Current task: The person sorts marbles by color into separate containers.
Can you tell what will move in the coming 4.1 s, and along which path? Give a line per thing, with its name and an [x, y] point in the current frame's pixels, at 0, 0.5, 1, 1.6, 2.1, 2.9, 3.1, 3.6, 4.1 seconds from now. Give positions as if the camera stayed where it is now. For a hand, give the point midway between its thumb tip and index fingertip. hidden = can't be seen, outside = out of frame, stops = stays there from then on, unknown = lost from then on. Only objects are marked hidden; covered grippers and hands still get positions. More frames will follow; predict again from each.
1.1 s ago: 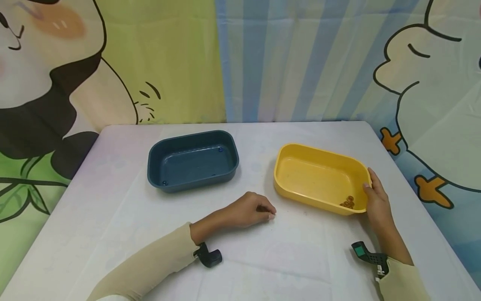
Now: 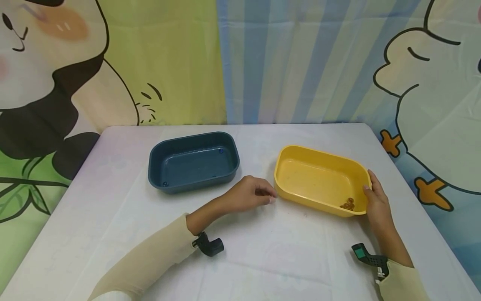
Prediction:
small translucent marble: [273, 199] [284, 187] [295, 178] [305, 169] [307, 162] [322, 158] [324, 163] [323, 171] [342, 190]
left hand: [274, 199] [284, 188] [296, 179] [304, 171] [307, 163] [322, 159] [325, 162] [323, 171] unknown

